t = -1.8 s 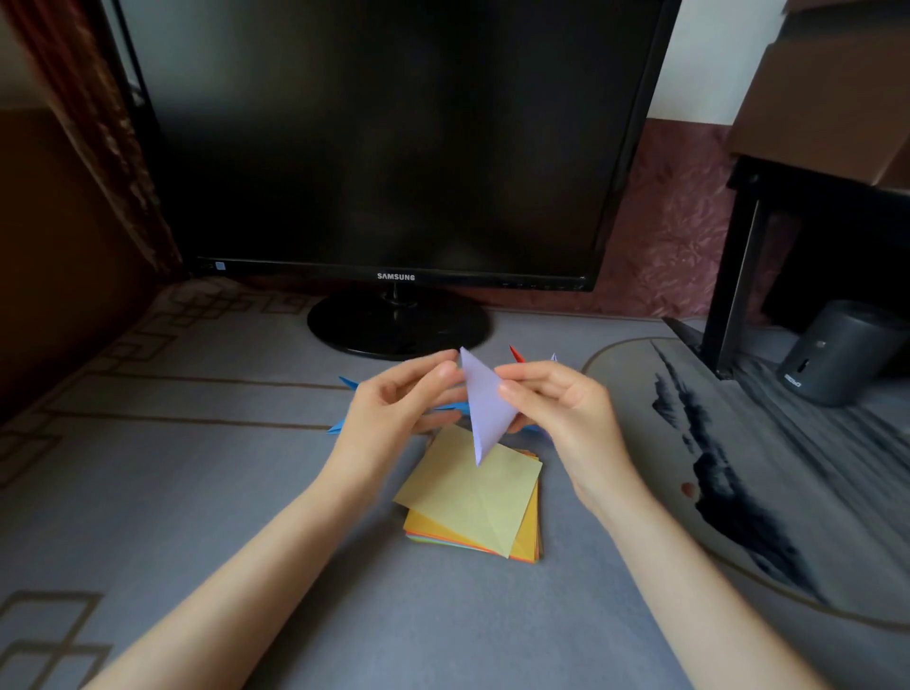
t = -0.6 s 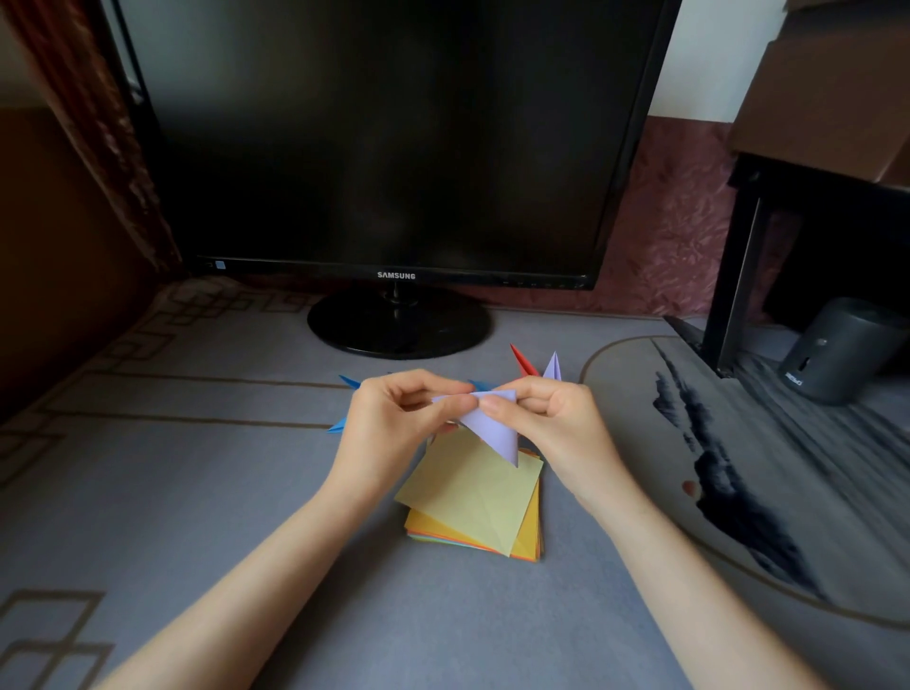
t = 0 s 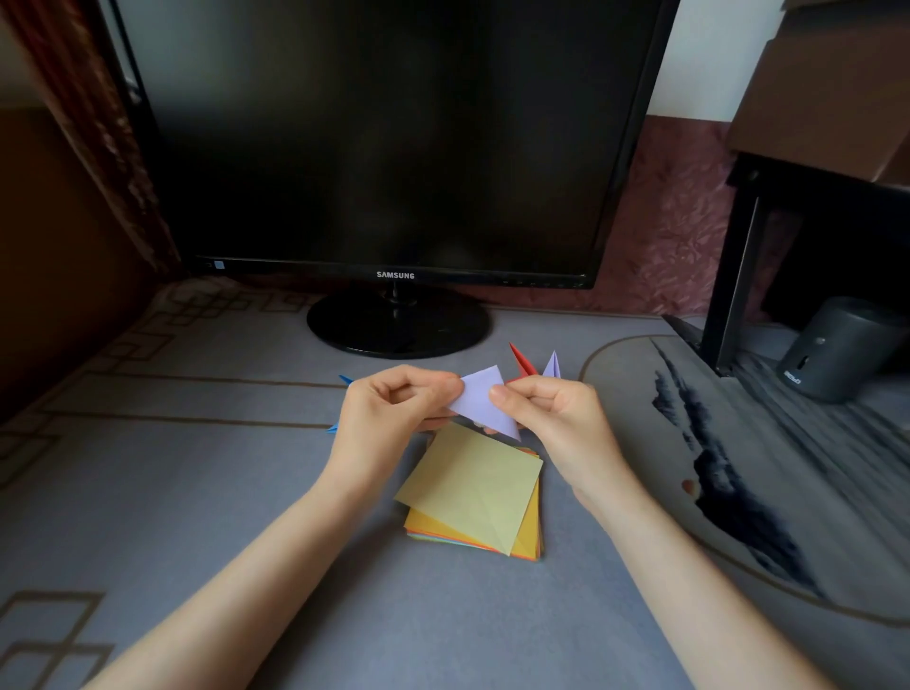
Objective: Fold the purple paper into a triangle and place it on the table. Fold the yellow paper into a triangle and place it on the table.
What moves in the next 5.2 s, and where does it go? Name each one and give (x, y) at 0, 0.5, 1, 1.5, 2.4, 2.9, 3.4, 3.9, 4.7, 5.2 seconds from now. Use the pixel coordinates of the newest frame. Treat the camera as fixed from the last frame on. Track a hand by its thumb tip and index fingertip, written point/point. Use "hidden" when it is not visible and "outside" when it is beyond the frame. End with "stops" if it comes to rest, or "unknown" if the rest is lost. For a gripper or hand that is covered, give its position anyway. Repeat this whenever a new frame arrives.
purple origami paper: (483, 400) (471, 424) (472, 419) (598, 340) (538, 416) (551, 358) stops
pale yellow origami paper: (472, 487) (472, 487) (472, 487) (472, 487) (470, 483) (473, 474) (469, 455) (457, 418) (471, 397) (478, 399)
left hand: (454, 386)/(459, 387) (467, 387)/(467, 403) (466, 386)/(461, 410) (470, 407)/(466, 406) (467, 454)/(442, 401) (469, 422)/(458, 420) (467, 386)/(463, 394) (456, 396)/(449, 384) (439, 357)/(477, 391) (485, 427)/(477, 401)
right hand: (492, 392)/(488, 405) (470, 412)/(471, 419) (485, 426)/(487, 430) (615, 356)/(612, 344) (551, 405)/(556, 406) (579, 359)/(576, 366) (479, 422)/(486, 405) (467, 469)/(460, 385) (492, 398)/(494, 396) (495, 395)/(507, 369)

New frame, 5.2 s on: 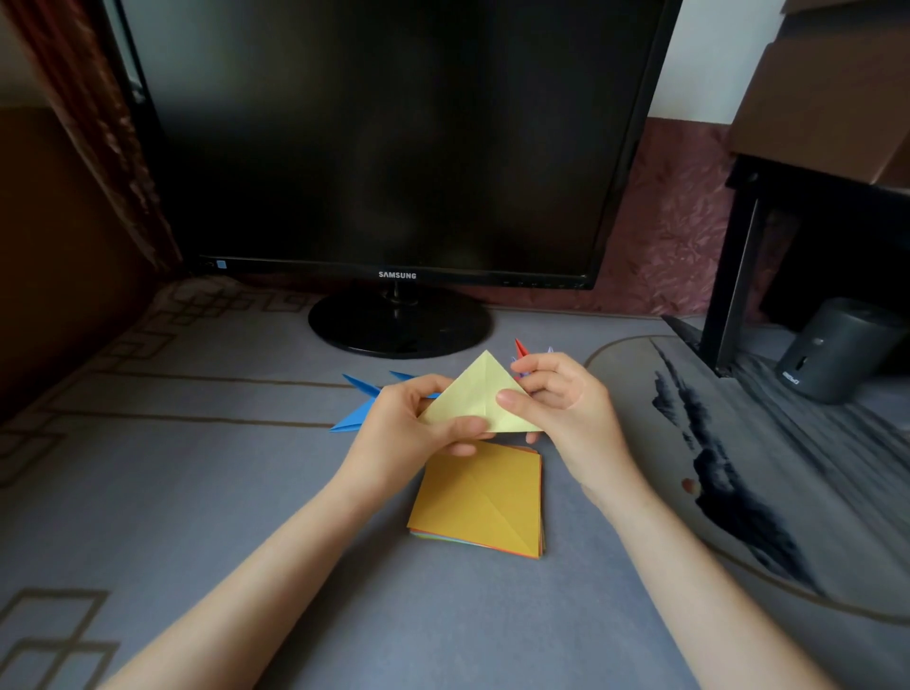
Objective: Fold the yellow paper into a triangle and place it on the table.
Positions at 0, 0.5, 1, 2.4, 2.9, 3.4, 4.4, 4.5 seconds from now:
pale yellow origami paper: (482, 398) (490, 394) (463, 445) (490, 376) (484, 412) (497, 416) (484, 402) (483, 402)
left hand: (488, 426)/(480, 401) (475, 428)/(499, 379) (479, 416)/(474, 420) (474, 412)/(496, 399) (451, 370)/(458, 358) (462, 386)/(467, 381) (449, 384)/(460, 386) (446, 384)/(460, 385)
right hand: (498, 395)/(509, 369) (514, 397)/(520, 381) (488, 434)/(491, 413) (511, 377)/(512, 370) (495, 396)/(490, 381) (489, 400)/(488, 396) (494, 413)/(486, 412) (492, 416)/(484, 409)

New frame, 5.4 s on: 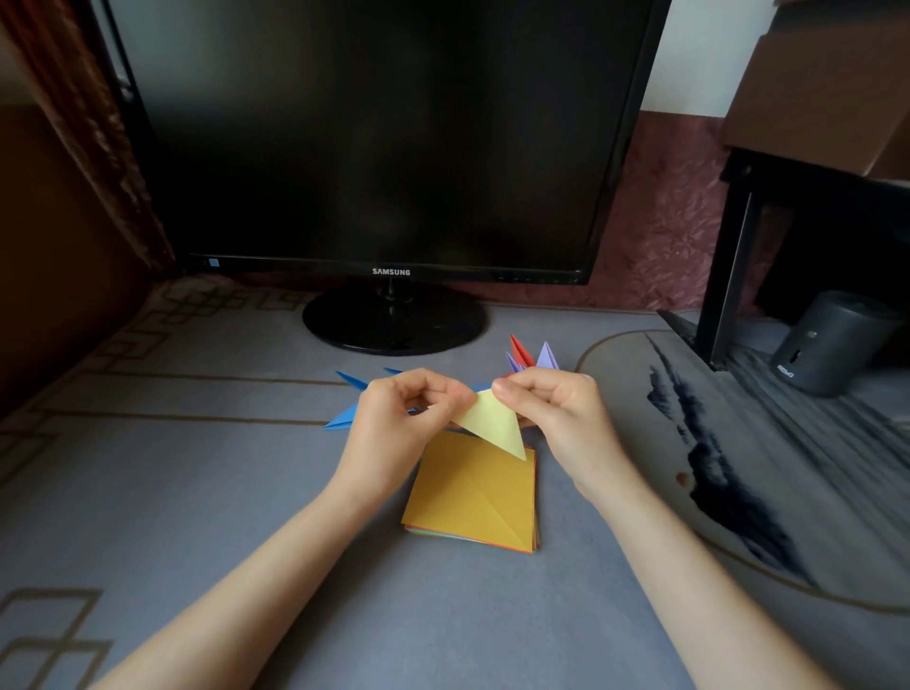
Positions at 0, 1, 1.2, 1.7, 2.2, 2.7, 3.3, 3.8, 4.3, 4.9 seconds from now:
pale yellow origami paper: (493, 423) (571, 435) (566, 425) (564, 410) (548, 414) stops
golden yellow origami paper: (473, 491) (473, 491) (471, 486) (469, 479) (473, 461) (467, 407) (456, 383) (478, 386) (477, 390) (469, 379)
left hand: (462, 395)/(471, 401) (470, 469)/(458, 420) (470, 468)/(458, 418) (465, 446)/(454, 426) (472, 413)/(459, 394) (460, 404)/(449, 397) (436, 364)/(459, 393) (477, 418)/(474, 398) (478, 422)/(478, 400) (478, 407)/(474, 390)
right hand: (494, 384)/(485, 399) (580, 420)/(601, 431) (576, 408)/(589, 426) (585, 376)/(592, 386) (478, 423)/(480, 406) (508, 385)/(481, 367) (481, 412)/(480, 404) (495, 390)/(507, 365) (498, 392)/(507, 371) (476, 404)/(481, 413)

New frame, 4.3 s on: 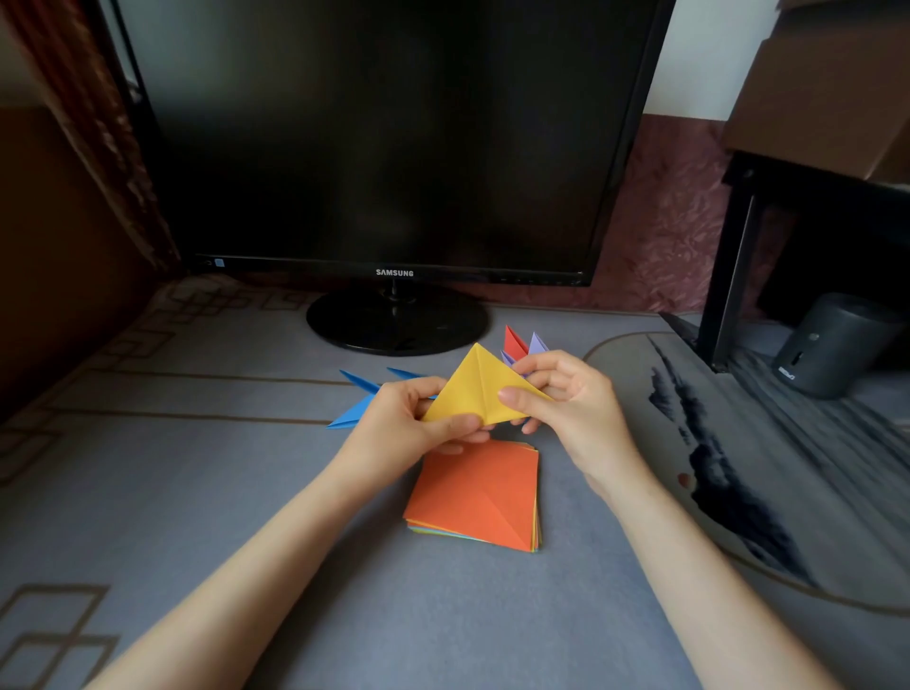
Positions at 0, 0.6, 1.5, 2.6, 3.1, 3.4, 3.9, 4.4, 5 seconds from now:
golden yellow origami paper: (481, 390) (472, 379) (474, 370) (476, 407) (478, 372) (489, 375) (474, 415) (492, 402) (492, 405)
left hand: (481, 423)/(481, 401) (481, 407)/(477, 390) (474, 409)/(480, 378) (458, 396)/(465, 387) (460, 393)/(475, 383) (474, 396)/(489, 391) (457, 378)/(458, 361) (460, 374)/(459, 348) (462, 385)/(465, 388)
right hand: (501, 392)/(510, 372) (479, 405)/(484, 413) (503, 378)/(489, 397) (506, 376)/(499, 366) (495, 388)/(490, 384) (508, 371)/(509, 368) (481, 398)/(479, 380) (491, 382)/(485, 382) (493, 384)/(483, 389)

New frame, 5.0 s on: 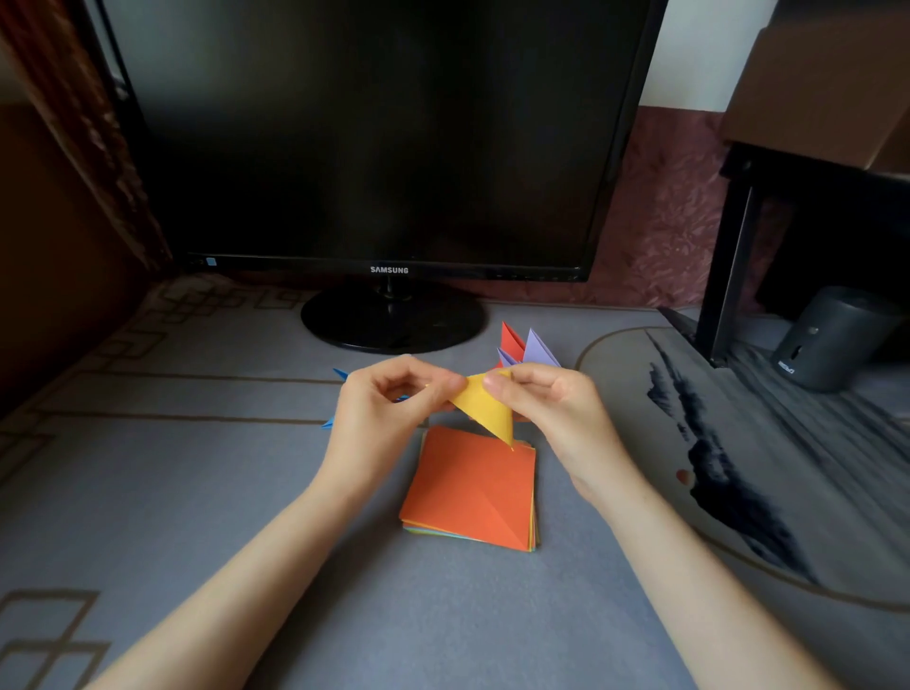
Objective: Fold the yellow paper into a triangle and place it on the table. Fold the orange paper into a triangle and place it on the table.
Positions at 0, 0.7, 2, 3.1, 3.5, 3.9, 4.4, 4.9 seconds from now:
golden yellow origami paper: (488, 403) (489, 398) (447, 414) (364, 398) (358, 395) (329, 391) stops
orange origami paper: (472, 487) (472, 487) (472, 487) (471, 487) (471, 480) (464, 458) (465, 412) (453, 397)
left hand: (457, 382)/(460, 386) (449, 383)/(456, 389) (446, 367)/(444, 385) (355, 358)/(351, 368) (351, 345)/(344, 356) (402, 347)/(411, 352) (448, 389)/(448, 370) (436, 382)/(440, 371)
right hand: (488, 381)/(479, 387) (498, 379)/(490, 386) (458, 412)/(492, 437) (452, 474)/(464, 422) (456, 460)/(459, 415) (474, 410)/(479, 407) (497, 365)/(489, 350) (468, 443)/(449, 414)

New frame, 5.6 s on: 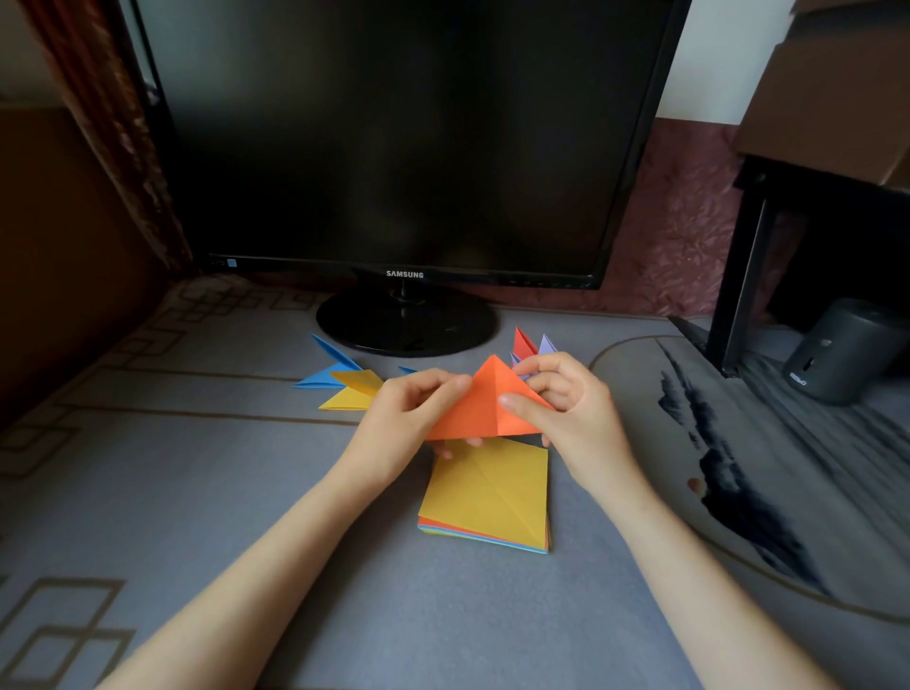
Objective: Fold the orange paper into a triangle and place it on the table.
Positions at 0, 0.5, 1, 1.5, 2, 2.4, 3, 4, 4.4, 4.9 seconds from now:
orange origami paper: (488, 404) (491, 406) (492, 405) (486, 382) (497, 375) (498, 375) (498, 376) (479, 373) (507, 381) (491, 418)
left hand: (470, 379)/(484, 396) (486, 418)/(489, 391) (504, 444)/(494, 402) (487, 422)/(483, 386) (484, 433)/(496, 379) (485, 435)/(500, 384) (494, 436)/(498, 384) (464, 392)/(473, 376) (487, 412)/(507, 393) (465, 383)/(468, 370)
right hand: (501, 397)/(513, 375) (498, 395)/(507, 378) (499, 395)/(509, 377) (497, 396)/(503, 412) (524, 374)/(513, 389) (555, 355)/(536, 365) (502, 382)/(498, 393) (494, 406)/(490, 393) (524, 374)/(525, 359) (496, 397)/(492, 382)

